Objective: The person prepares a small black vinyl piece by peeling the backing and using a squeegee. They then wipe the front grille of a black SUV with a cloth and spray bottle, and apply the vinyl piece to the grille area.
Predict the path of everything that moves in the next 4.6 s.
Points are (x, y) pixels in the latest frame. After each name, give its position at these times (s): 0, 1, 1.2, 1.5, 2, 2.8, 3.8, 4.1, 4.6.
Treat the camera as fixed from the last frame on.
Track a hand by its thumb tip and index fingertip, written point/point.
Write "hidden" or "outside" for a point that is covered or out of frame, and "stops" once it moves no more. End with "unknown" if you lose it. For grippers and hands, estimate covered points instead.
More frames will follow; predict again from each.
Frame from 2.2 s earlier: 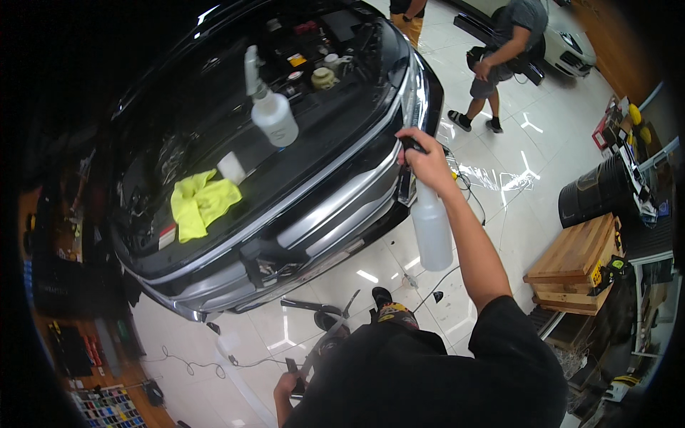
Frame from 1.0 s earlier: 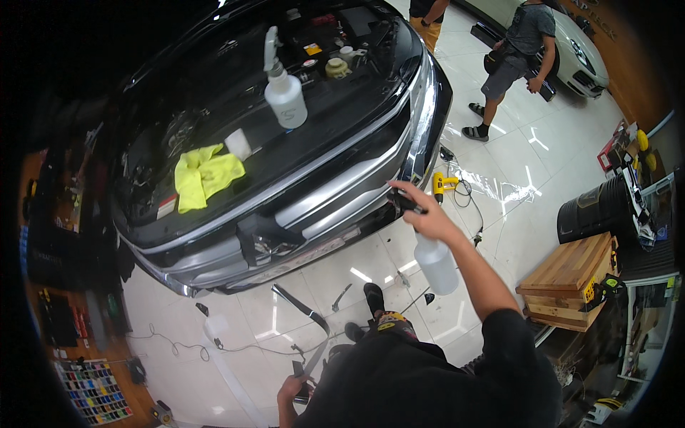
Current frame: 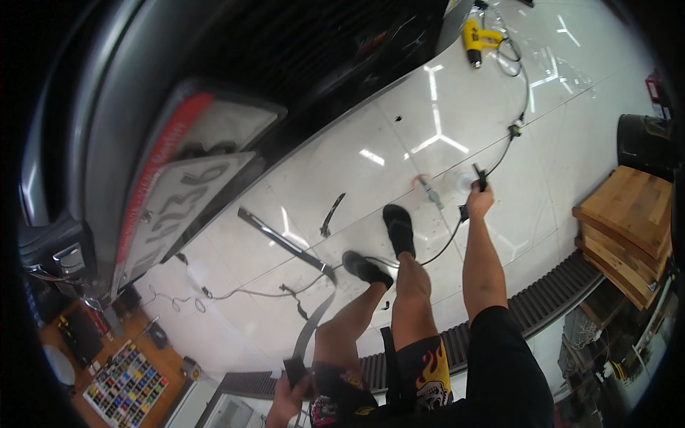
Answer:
translucent spray bottle with black trigger: (472, 182) (469, 228) stops

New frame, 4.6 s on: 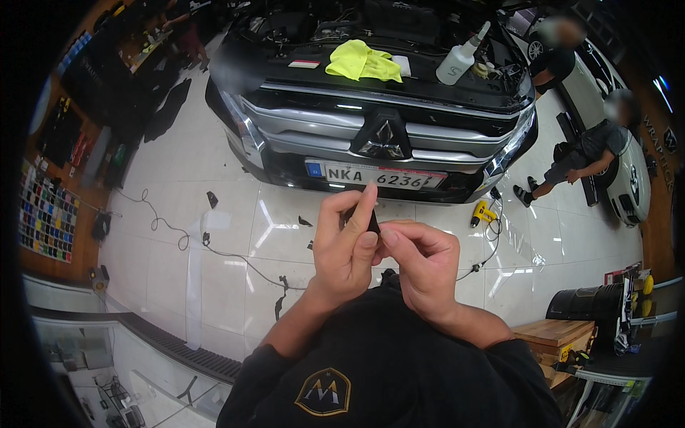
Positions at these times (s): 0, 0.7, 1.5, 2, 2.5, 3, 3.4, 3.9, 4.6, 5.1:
long black vinyl strip: (372, 224) (373, 228) (371, 230) (373, 218) (382, 218) (386, 236) (353, 244) (335, 208) (318, 144) (287, 164)
slim black utility knife: hidden hidden hidden hidden hidden hidden hidden hidden (428, 72) (348, 169)
left hand: (373, 232)/(371, 187) (375, 235)/(372, 192) (371, 238)/(375, 191) (364, 226)/(365, 197) (373, 237)/(375, 221) (376, 245)/(379, 229) (358, 242)/(352, 229) (341, 200)/(343, 195) (319, 135)/(326, 138) (290, 152)/(302, 155)
right hand: (388, 239)/(377, 227) (389, 244)/(378, 230) (385, 238)/(376, 232) (384, 230)/(379, 229) (384, 235)/(381, 231) (387, 234)/(393, 207) (377, 228)/(359, 205) (410, 101)/(406, 98) (431, 74)/(432, 69) (370, 177)/(361, 166)

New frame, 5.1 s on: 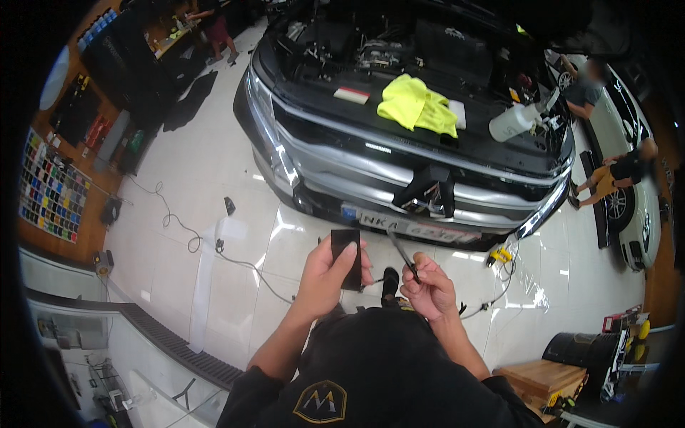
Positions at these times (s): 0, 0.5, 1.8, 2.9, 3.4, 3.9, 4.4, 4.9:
long black vinyl strip: (346, 257) (297, 301) (297, 320) (304, 346) (307, 350) (311, 353) (315, 348) (317, 351)
slim black utility knife: (405, 257) (360, 280) (373, 259) (335, 294) (339, 306) (347, 314) (354, 307) (355, 311)
left hand: (352, 246)/(362, 246) (302, 291)/(315, 289) (298, 312)/(318, 305) (317, 366)/(317, 349) (317, 367)/(319, 354) (323, 369)/(323, 359) (326, 365)/(322, 354) (325, 369)/(327, 358)
right hand: (426, 271)/(418, 255) (369, 306)/(363, 296) (375, 257)/(372, 256) (321, 338)/(323, 339) (324, 350)/(324, 351) (329, 359)/(330, 359) (335, 351)/(334, 350) (335, 357)/(335, 355)

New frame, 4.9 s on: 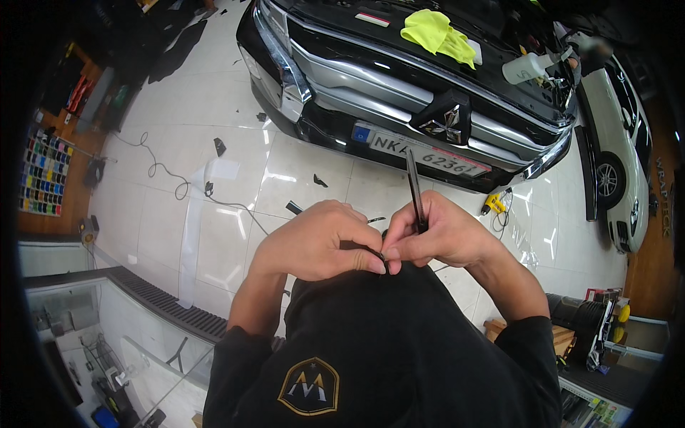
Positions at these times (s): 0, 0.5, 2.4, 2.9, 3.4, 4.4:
long black vinyl strip: (366, 250) (366, 244) hidden hidden (506, 187) (500, 161)
clear backing film: hidden hidden (217, 325) (316, 242) hidden hidden
left hand: (379, 273)/(376, 260) (380, 265)/(378, 253) (176, 291)/(174, 294) (317, 254)/(328, 265) (257, 273)/(256, 276) (309, 251)/(300, 237)

